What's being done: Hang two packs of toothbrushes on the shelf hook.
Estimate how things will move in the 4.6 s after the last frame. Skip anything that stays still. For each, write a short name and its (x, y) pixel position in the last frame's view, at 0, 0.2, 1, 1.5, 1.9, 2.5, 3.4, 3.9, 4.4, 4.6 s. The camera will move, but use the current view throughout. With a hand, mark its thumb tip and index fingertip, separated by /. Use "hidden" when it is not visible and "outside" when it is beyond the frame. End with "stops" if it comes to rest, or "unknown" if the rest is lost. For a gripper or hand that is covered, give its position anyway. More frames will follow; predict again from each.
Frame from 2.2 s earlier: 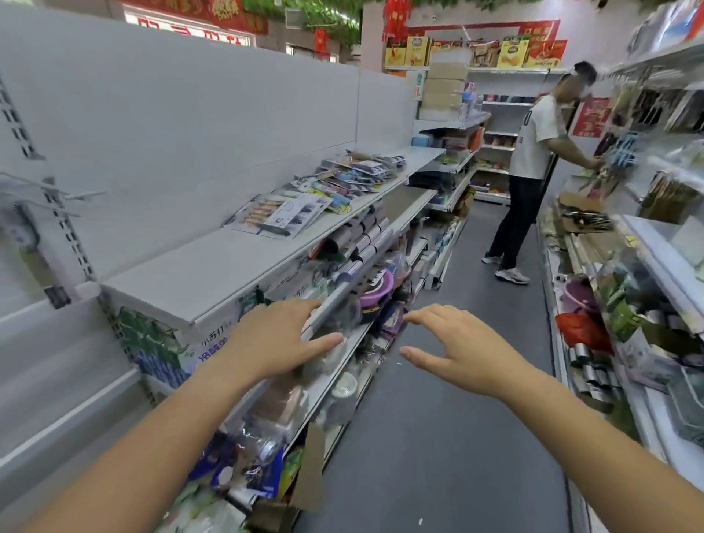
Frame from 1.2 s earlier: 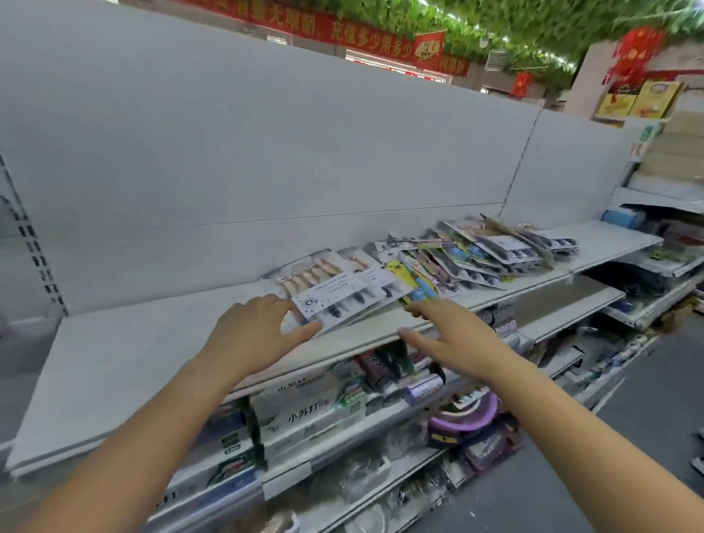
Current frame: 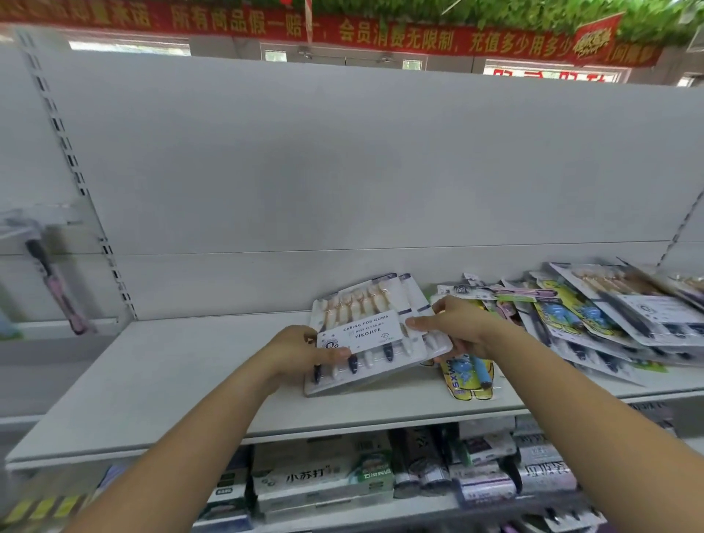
white six-pack of toothbrushes: (357, 334) (359, 331) (61, 444) hidden hidden hidden hidden outside outside outside
white six-pack of toothbrushes: (411, 322) (407, 329) (287, 374) outside outside outside outside outside outside outside
left hand: (348, 356)/(332, 351) (336, 345)/(310, 323) outside unknown
right hand: (407, 326)/(425, 324) (409, 334)/(414, 322) (321, 410)/(335, 348) outside outside outside outside outside outside outside

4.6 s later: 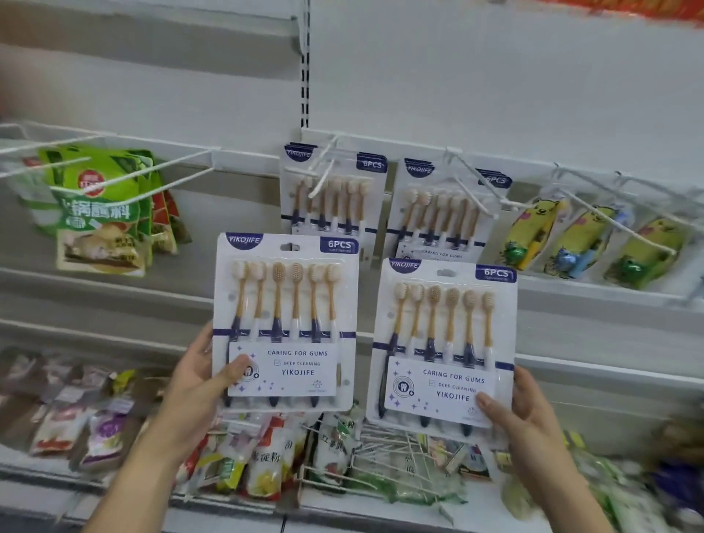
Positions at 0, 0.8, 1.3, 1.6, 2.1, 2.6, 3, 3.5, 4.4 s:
white six-pack of toothbrushes: (285, 322) (314, 298) (325, 275) (327, 268) (326, 241) (331, 220) (329, 210) (329, 210) hidden
white six-pack of toothbrushes: (442, 349) (498, 324) (515, 330) (513, 311) (474, 261) (453, 230) (446, 224) (446, 224) hidden
left hand: (256, 361)/(244, 320) (268, 340)/(246, 286) (293, 320)/(258, 264) (298, 302)/(255, 253) (293, 267)/(276, 230) (302, 244)/(292, 218) (286, 252)/(280, 246) (543, 374)/(518, 317) outside
right hand: (475, 402)/(484, 365) (524, 391)/(531, 342) (537, 398)/(542, 349) (531, 372)/(540, 328) (491, 301)/(507, 271) (470, 268)/(494, 248) (477, 305)/(484, 293) (662, 404)/(659, 370) unknown

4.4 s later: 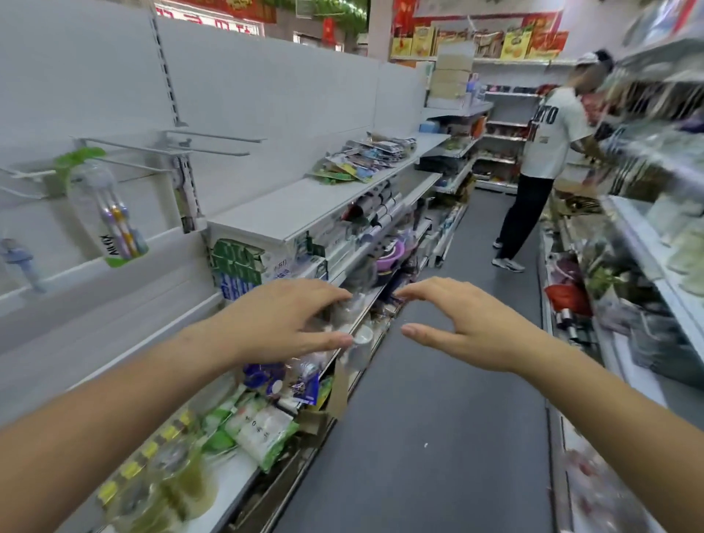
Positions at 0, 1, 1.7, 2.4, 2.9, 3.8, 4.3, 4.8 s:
yellow bear pack with blue child's toothbrush: (350, 169) (350, 169) (350, 169) (350, 169) (350, 169) (353, 172) (357, 169) (338, 154)
slim pack with pink and black toothbrush: hidden hidden hidden (375, 137) (375, 137) (351, 151) (351, 141) (366, 117)
left hand: (358, 333)/(354, 290) (399, 188)/(389, 184) (400, 156)/(378, 162) (392, 138)/(367, 147) (366, 156)/(346, 161) (369, 170)/(345, 170) (363, 165)/(358, 167) (356, 153)/(341, 159)
right hand: (403, 326)/(397, 293) (430, 185)/(429, 181) (424, 154)/(415, 156) (409, 137)/(402, 138) (390, 134)/(380, 141) (358, 147)/(353, 149) (359, 146)/(355, 143) (375, 131)/(362, 134)

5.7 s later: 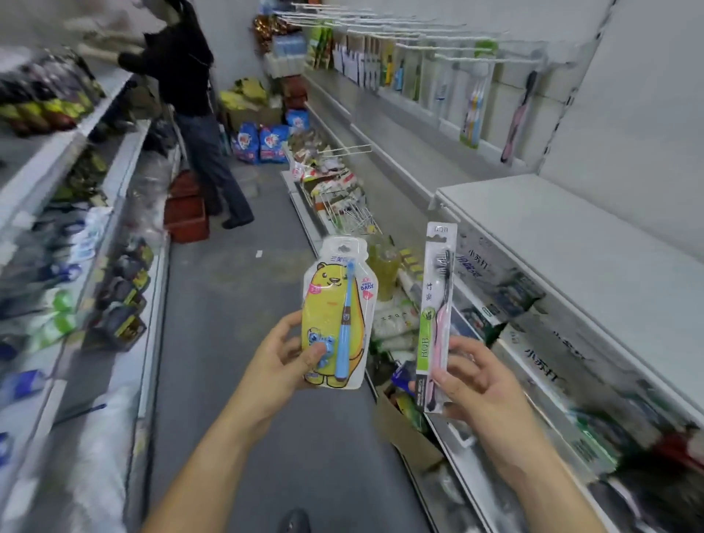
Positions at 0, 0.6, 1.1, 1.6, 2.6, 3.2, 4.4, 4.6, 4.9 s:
yellow bear pack with blue child's toothbrush: (338, 314) (217, 265) (224, 181) (233, 132) (307, 89) (335, 84) (319, 59) (325, 60) (329, 61)
slim pack with pink and black toothbrush: (435, 319) (294, 260) (293, 175) (291, 139) (335, 97) (347, 99) (354, 88) (354, 79) (356, 87)
left hand: (326, 345)/(317, 314) (210, 287)/(202, 267) (221, 197)/(212, 184) (231, 142)/(224, 135) (299, 96)/(302, 89) (319, 82)/(336, 87) (306, 63)/(318, 60) (312, 67)/(321, 56) (318, 74)/(322, 56)
right hand: (428, 367)/(437, 344) (293, 294)/(296, 281) (291, 196)/(296, 187) (290, 156)/(292, 149) (327, 110)/(334, 106) (336, 118)/(344, 114) (341, 113)/(357, 110) (343, 108)/(356, 103) (348, 119)/(355, 109)

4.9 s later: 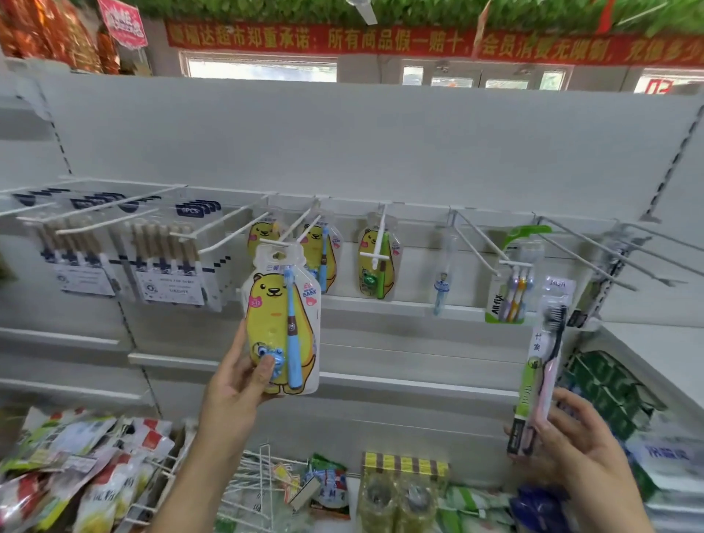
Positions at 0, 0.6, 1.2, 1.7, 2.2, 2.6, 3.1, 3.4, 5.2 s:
slim pack with pink and black toothbrush: (540, 367) (573, 361) (580, 359) (566, 354) (555, 347) (551, 347) (543, 347) (537, 345) outside
left hand: (276, 361)/(255, 317) (283, 361)/(264, 319) (283, 354)/(259, 317) (280, 361)/(260, 320) (268, 361)/(251, 320) (267, 357)/(250, 319) (266, 358)/(245, 325) (258, 362)/(246, 324) unknown
right hand: (533, 425)/(537, 399) (566, 414)/(569, 388) (577, 416)/(579, 385) (556, 407)/(558, 379) (550, 399)/(551, 378) (543, 396)/(548, 373) (529, 397)/(535, 370) (533, 403)/(531, 372) outside

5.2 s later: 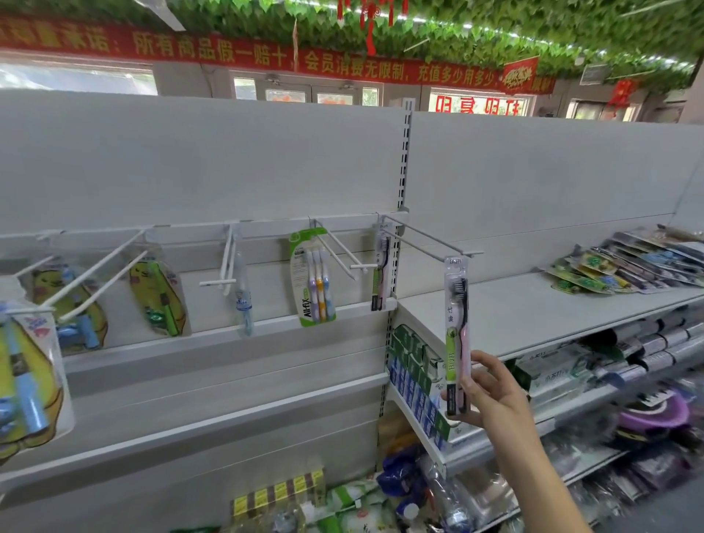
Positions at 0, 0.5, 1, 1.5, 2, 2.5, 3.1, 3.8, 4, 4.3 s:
yellow bear pack with blue child's toothbrush: hidden outside outside outside (38, 337) (56, 323) (55, 317) hidden hidden hidden
slim pack with pink and black toothbrush: (458, 336) (446, 320) (427, 315) (417, 299) (397, 272) (388, 270) (382, 275) stops
right hand: (463, 380)/(465, 356) (455, 355)/(453, 336) (432, 346)/(433, 329) (425, 325)/(427, 310) (405, 296)/(406, 287) (390, 300)/(387, 299) (378, 332)/(384, 309) outside/(675, 432) outside outside

